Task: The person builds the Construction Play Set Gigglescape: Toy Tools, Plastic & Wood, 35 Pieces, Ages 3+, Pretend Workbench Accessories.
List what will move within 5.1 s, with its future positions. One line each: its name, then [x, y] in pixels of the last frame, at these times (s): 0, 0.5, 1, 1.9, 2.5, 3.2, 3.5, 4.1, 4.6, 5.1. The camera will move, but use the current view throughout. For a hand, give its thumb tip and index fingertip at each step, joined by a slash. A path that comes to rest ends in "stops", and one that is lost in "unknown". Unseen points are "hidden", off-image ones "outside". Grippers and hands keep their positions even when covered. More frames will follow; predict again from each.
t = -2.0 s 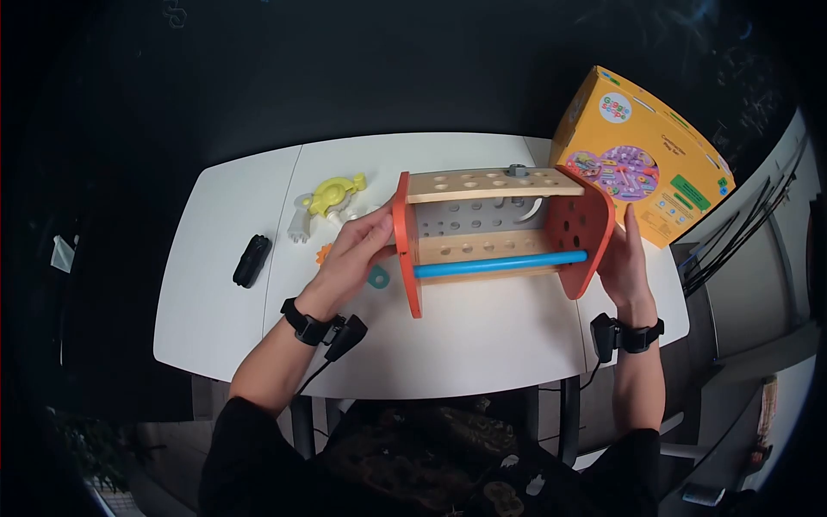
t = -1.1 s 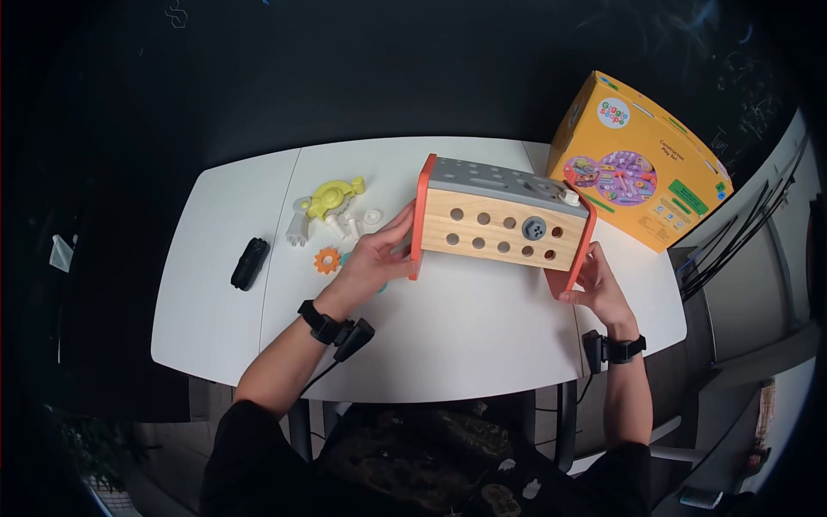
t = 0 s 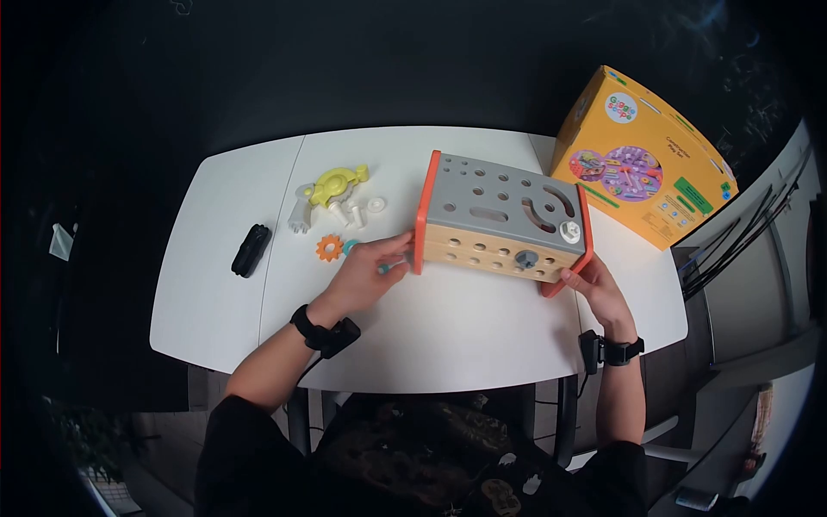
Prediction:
orange toy gear: [329, 247] [329, 247] [329, 247] [318, 252] [309, 220] [379, 239] [398, 248] [456, 279] [474, 274] [483, 261]
long white toy bolt: [339, 212] hidden hidden hidden [288, 239] [351, 254] [381, 261] [458, 273] [473, 276] [478, 263]
left hand: [403, 264]/[413, 227] [336, 224]/[345, 211] [328, 220]/[336, 213] [312, 252]/[305, 236] [298, 240]/[290, 232] [356, 259]/[351, 238] [390, 273]/[386, 239] [463, 295]/[452, 263] [483, 288]/[491, 224] [484, 276]/[509, 224]
right hand: [562, 268]/[562, 242] [564, 273]/[562, 255] [555, 285]/[560, 270] [327, 265]/[329, 249] [316, 230]/[318, 219] [385, 243]/[376, 242] [404, 262]/[400, 221] [463, 294]/[468, 266] [477, 283]/[477, 263] [484, 271]/[483, 243]

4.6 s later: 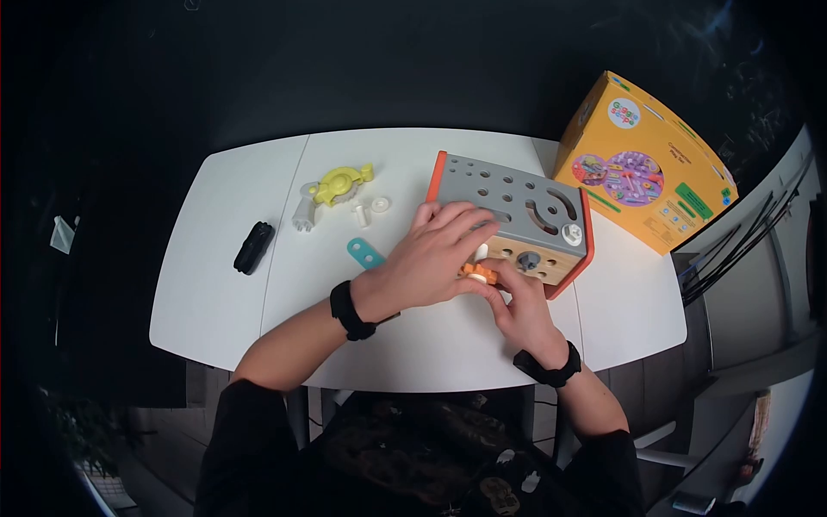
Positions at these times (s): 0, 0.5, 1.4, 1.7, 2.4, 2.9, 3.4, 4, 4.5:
wooden toy toolbox workbench: [509, 221] [509, 220] [506, 220] [503, 220] [497, 224] [495, 228] [495, 231] [502, 232] [516, 239]
yellow-green and gray toy circular saw: [335, 187] [335, 187] [335, 187] [337, 184] [376, 119] [456, 138] [460, 159] [522, 184] [522, 184]
left hand: [487, 288]/[495, 225] [487, 276]/[513, 225] [407, 199]/[406, 176] [314, 198]/[305, 172] [350, 148]/[335, 114] [441, 151]/[445, 107] [443, 168]/[449, 121] [403, 176]/[416, 150] [345, 208]/[362, 202]
right hand: [481, 283]/[481, 263] [487, 272]/[486, 243] [536, 271]/[532, 257] [570, 227]/[576, 204] [564, 225]/[552, 214] [563, 225]/[550, 214] [563, 227]/[551, 213] [571, 227]/[561, 214] [590, 223]/[590, 199]

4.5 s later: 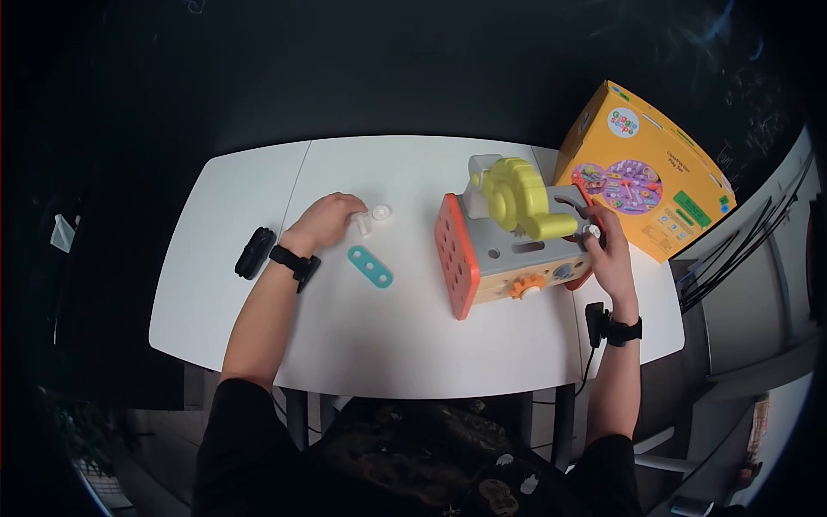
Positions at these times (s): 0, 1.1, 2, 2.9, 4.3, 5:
wooden toy toolbox workbench: [516, 248] [521, 250] [526, 247] [517, 237] [499, 248] [500, 247]
orange toy gear: [527, 286] [527, 286] [527, 286] [509, 234] [481, 204] [481, 203]
long white toy bolt: [531, 292] [531, 292] [531, 292] [515, 236] [483, 193] [483, 194]
short white toy bolt: [362, 224] [436, 231] hidden hidden [424, 244] [426, 244]
yellow-green and gray toy circular saw: [516, 196] [516, 196] [516, 196] [464, 125] [444, 162] [444, 163]
left hand: [346, 215]/[364, 210] [435, 242]/[431, 226] [468, 302]/[467, 209] [444, 236]/[429, 176] [410, 201]/[419, 222] [380, 223]/[387, 216]
right hand: [589, 233]/[589, 208] [594, 226]/[590, 203] [589, 247]/[583, 235] [583, 237]/[574, 224] [576, 220]/[562, 222] [513, 268]/[513, 254]

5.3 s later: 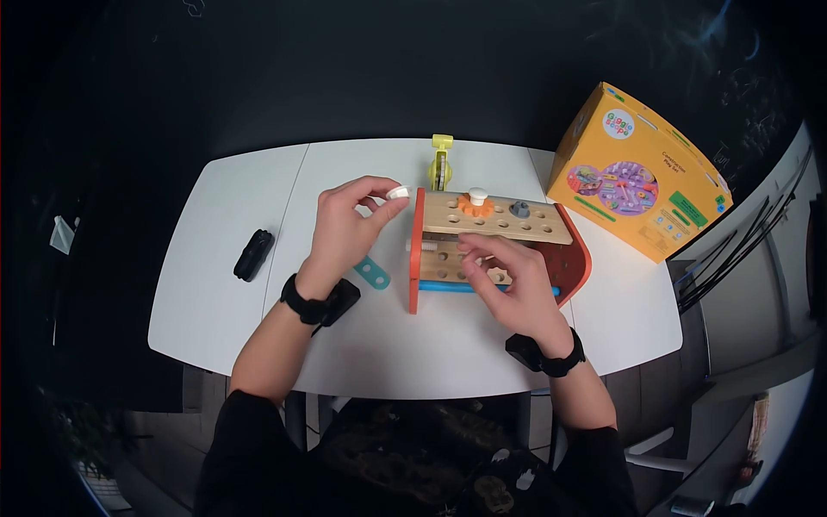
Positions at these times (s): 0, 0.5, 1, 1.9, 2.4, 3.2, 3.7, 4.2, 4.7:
white toy nut: [398, 193] [445, 247] [452, 260] [435, 246] stops
left hand: [401, 201]/[399, 189] [447, 263]/[441, 249] [394, 223]/[399, 217] [405, 248]/[408, 238] [395, 245]/[408, 238] [402, 249]/[407, 239] stops
right hand: [468, 265]/[464, 237] [455, 256]/[450, 233] [461, 261]/[458, 250] [439, 248]/[442, 241] [439, 254]/[441, 243] [446, 256]/[442, 240] [441, 251]/[438, 233] [439, 249]/[440, 243] [443, 256]/[443, 243]

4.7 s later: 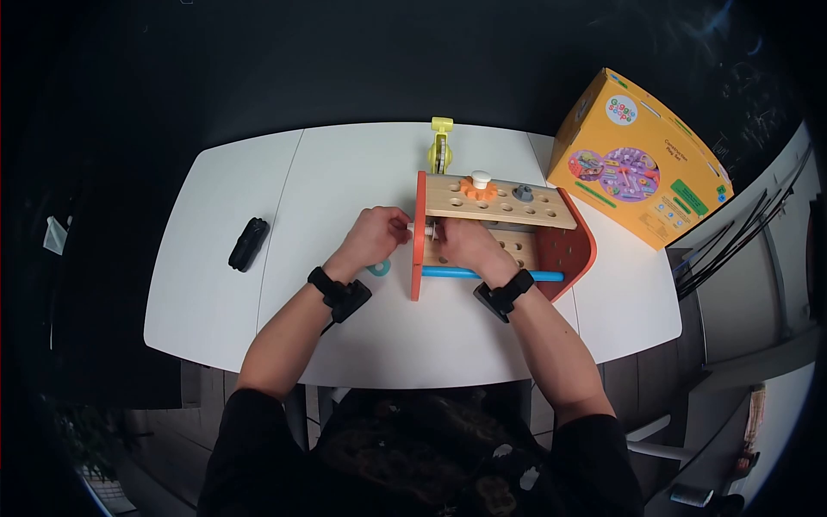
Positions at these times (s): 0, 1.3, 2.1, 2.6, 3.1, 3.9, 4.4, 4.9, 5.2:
left hand: [403, 233]/[408, 223] [401, 231]/[407, 223] [403, 232]/[407, 222] [395, 231]/[406, 222] [397, 231]/[408, 222] [397, 237]/[409, 231] [405, 245]/[410, 240] stops

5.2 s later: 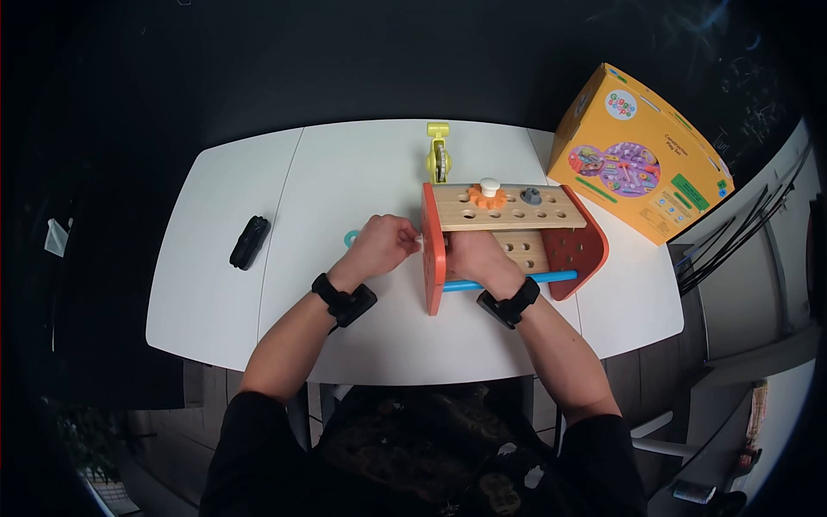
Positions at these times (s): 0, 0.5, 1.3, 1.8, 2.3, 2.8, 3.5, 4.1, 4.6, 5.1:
wooden toy toolbox workbench: [509, 242] [509, 242] [509, 242] [509, 242] [509, 242] [509, 242] [509, 242] [508, 243] [504, 234] [499, 222]
long white toy bolt: [490, 186] [490, 186] [490, 186] [490, 186] [490, 186] [490, 186] [490, 186] [490, 186] [495, 178] [498, 215]
yellow-green and gray toy circular saw: [438, 155] [438, 155] [438, 155] [438, 155] [438, 155] [438, 155] [438, 155] [438, 155] [445, 142] [453, 101]
left hand: [400, 243]/[414, 238] [397, 244]/[413, 239] [394, 244]/[413, 239] [394, 245]/[413, 240] [414, 244]/[414, 238] [394, 242]/[413, 239] [413, 245]/[414, 238] [420, 209]/[417, 218] [423, 179]/[432, 208] [418, 212]/[418, 167]
right hand: [441, 245]/[437, 228] [444, 244]/[441, 228] [442, 247]/[438, 233] [442, 250]/[440, 235] [439, 247]/[440, 233] [438, 258]/[439, 237] [440, 246]/[438, 233] [590, 196]/[592, 183] [583, 197]/[563, 201] [578, 243]/[583, 192]

